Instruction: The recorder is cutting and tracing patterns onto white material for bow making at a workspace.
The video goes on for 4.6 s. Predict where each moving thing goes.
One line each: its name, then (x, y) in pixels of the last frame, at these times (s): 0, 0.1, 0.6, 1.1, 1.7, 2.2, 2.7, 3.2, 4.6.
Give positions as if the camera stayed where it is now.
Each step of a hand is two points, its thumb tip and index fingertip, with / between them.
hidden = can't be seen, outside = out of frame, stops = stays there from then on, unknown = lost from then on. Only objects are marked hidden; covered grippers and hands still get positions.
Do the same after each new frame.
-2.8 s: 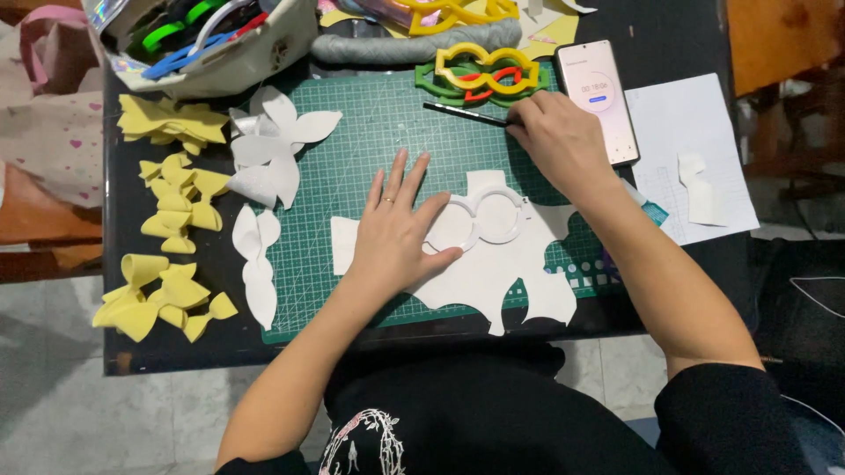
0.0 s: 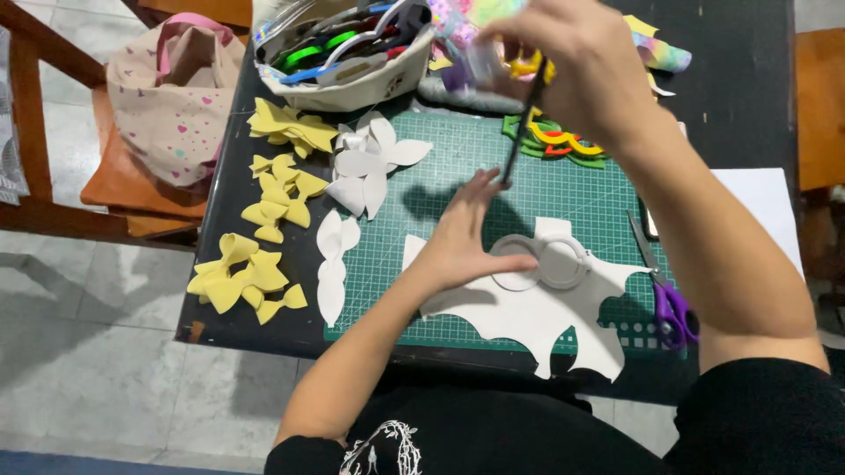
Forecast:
black pencil: hidden (588, 173) (630, 279) (702, 264) (668, 238) (657, 274) (656, 261) (647, 260) (613, 133)
purple pencil sharpener with clear lid: hidden (516, 171) (568, 224) (551, 227) (555, 233) (558, 248) (552, 240) (553, 244) (523, 196)
left hand: (535, 271)/(512, 189) (520, 243)/(515, 177) (570, 244)/(578, 202) (559, 247)/(564, 210) (565, 252)/(572, 214) (568, 266)/(571, 231) (567, 255)/(566, 230) (563, 264)/(572, 225) (543, 202)/(528, 182)

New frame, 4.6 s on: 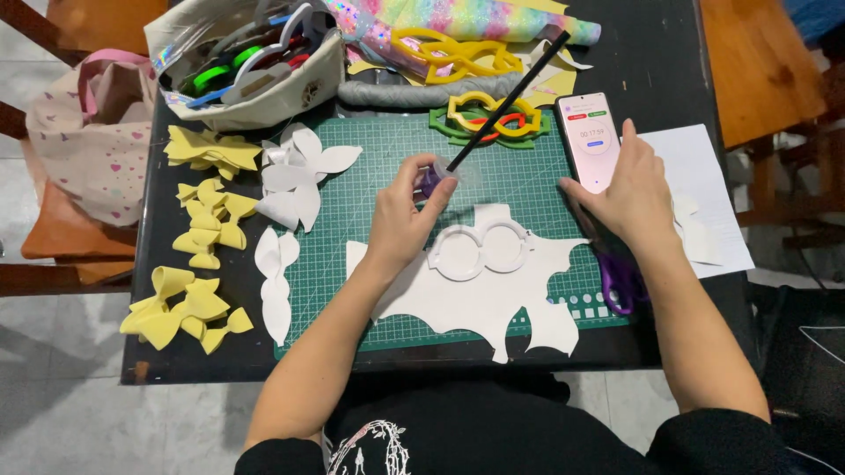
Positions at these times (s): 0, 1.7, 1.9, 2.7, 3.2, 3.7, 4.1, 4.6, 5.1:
black pencil: (506, 104) (502, 77) (536, 104) (592, 233) (594, 240) (590, 244) (587, 245) (597, 229) (601, 236)
purple pencil sharpener with clear lid: (434, 179) (429, 160) (441, 161) (497, 233) (504, 240) (506, 243) (506, 245) (500, 234) (504, 240)
left hand: (451, 181)/(440, 165) (451, 166)/(430, 146) (469, 174)/(444, 144) (513, 255)/(509, 217) (519, 263)/(518, 224) (519, 264)/(519, 225) (520, 261)/(521, 225) stops

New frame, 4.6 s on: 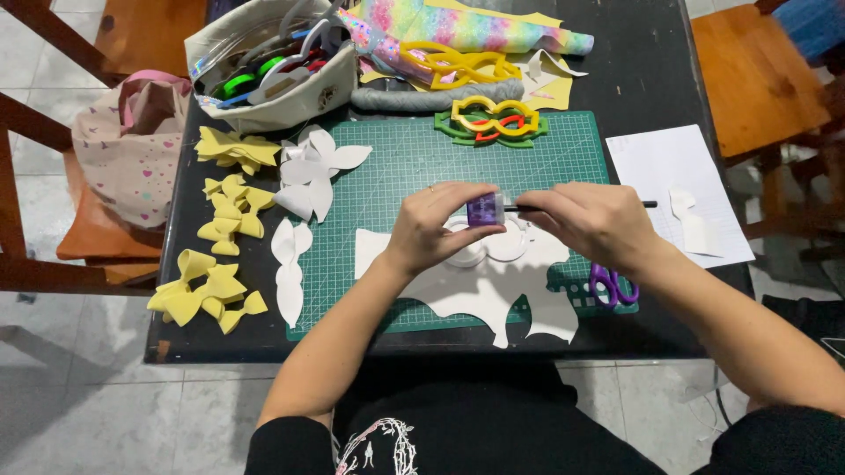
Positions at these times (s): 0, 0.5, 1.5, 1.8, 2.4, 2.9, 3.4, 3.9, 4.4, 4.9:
black pencil: (576, 206) (579, 211) (572, 217) (576, 207) (593, 195) (579, 209) (571, 217) (566, 228) (575, 206) (573, 205)
purple pencil sharpener with clear lid: (485, 210) (487, 213) (472, 201) (474, 191) (482, 204) (488, 213) (492, 217) (500, 225) (483, 200) (482, 203)
left hand: (501, 229)/(496, 191) (504, 230)/(499, 192) (486, 207)/(488, 180) (489, 207)/(484, 171) (498, 219)/(494, 183) (501, 229)/(497, 194) (502, 225)/(502, 196) (502, 229)/(512, 208) (497, 220)/(489, 177) (499, 224)/(493, 172)
right hand: (524, 212)/(517, 198) (527, 207)/(523, 197) (537, 202)/(562, 245) (544, 194)/(546, 215) (541, 196)/(526, 194) (532, 205)/(523, 203) (535, 214)/(522, 209) (531, 216)/(549, 259) (512, 214)/(510, 181) (505, 211)/(501, 181)

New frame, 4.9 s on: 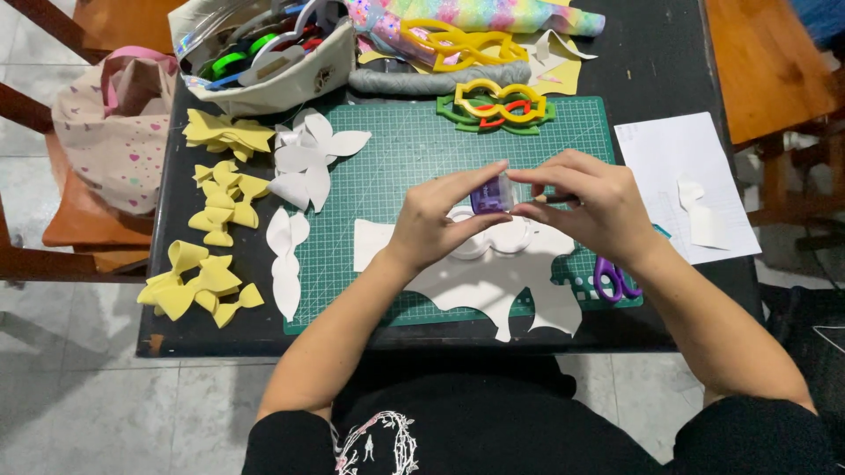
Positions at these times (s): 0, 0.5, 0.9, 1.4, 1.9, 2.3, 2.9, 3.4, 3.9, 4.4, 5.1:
black pencil: (588, 199) (601, 191) (607, 187) (607, 184) (599, 195) (596, 202) (585, 211) (578, 215) (587, 202) (598, 173) (578, 199)
purple pencil sharpener with clear lid: (491, 195) (482, 185) (485, 187) (489, 195) (493, 202) (497, 206) (509, 214) (501, 203) (491, 194) (490, 188) (501, 201)
left hand: (508, 218)/(505, 163) (502, 206)/(498, 159) (502, 208)/(500, 164) (506, 215)/(506, 170) (510, 219)/(513, 176) (511, 223)/(514, 183) (510, 220)/(518, 194) (502, 207)/(512, 186) (507, 214)/(501, 173) (502, 209)/(494, 166) (512, 219)/(509, 179)
right hand: (515, 203)/(512, 172) (554, 185)/(543, 173) (551, 188)/(543, 175) (546, 183)/(528, 177) (533, 191)/(530, 187) (535, 201)/(531, 193) (542, 205)/(530, 207) (559, 206)/(541, 234) (568, 203)/(555, 212) (551, 185)/(549, 171) (530, 197)/(531, 185)

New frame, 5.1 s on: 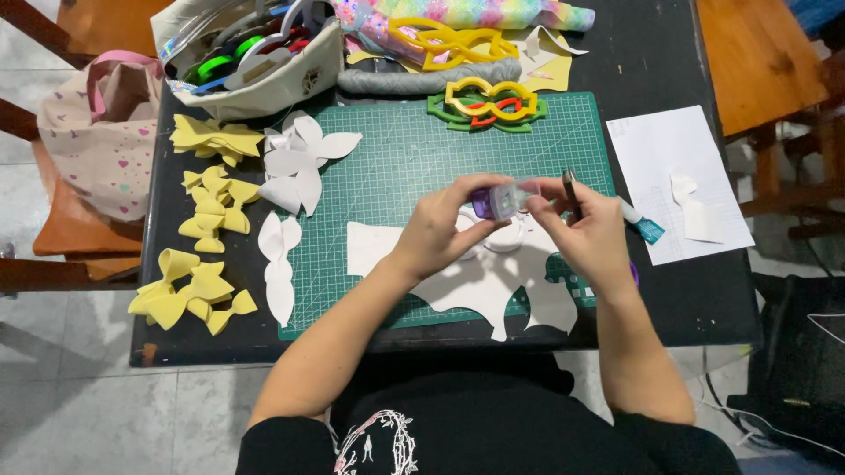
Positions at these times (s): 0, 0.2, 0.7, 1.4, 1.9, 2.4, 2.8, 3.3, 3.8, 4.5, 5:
black pencil: (572, 198) (582, 204) (549, 214) (661, 98) (700, 80) (632, 232) (532, 238) (575, 228) (508, 184) (503, 199) (502, 199)
purple pencil sharpener with clear lid: (494, 202) (503, 206) (490, 195) (621, 89) (611, 85) stops
left hand: (505, 220)/(501, 180) (507, 221)/(509, 186) (496, 212)/(496, 177) (472, 184)/(470, 171) (465, 235)/(455, 174) (463, 257)/(455, 198) stops
right hand: (523, 197)/(524, 185) (530, 196)/(533, 191) (505, 200)/(514, 182) (615, 90)/(630, 67) (687, 93)/(690, 74) (601, 185)/(586, 187) (506, 239)/(519, 214) (539, 200)/(513, 193) (456, 219)/(467, 207) (450, 220)/(466, 213) (449, 220)/(464, 214)

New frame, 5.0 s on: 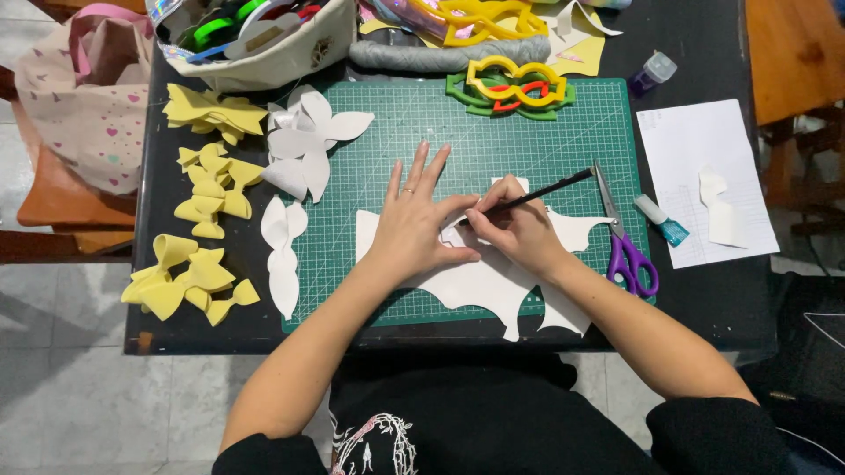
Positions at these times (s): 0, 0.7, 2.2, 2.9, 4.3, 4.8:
black pencil: (527, 197) (526, 207) (526, 287) (583, 203) (586, 182) (588, 246)
right hand: (468, 217)/(484, 210) (471, 211)/(486, 206) (495, 249)/(501, 247) (520, 206)/(539, 206) (525, 193)/(541, 191) (544, 215)/(552, 225)

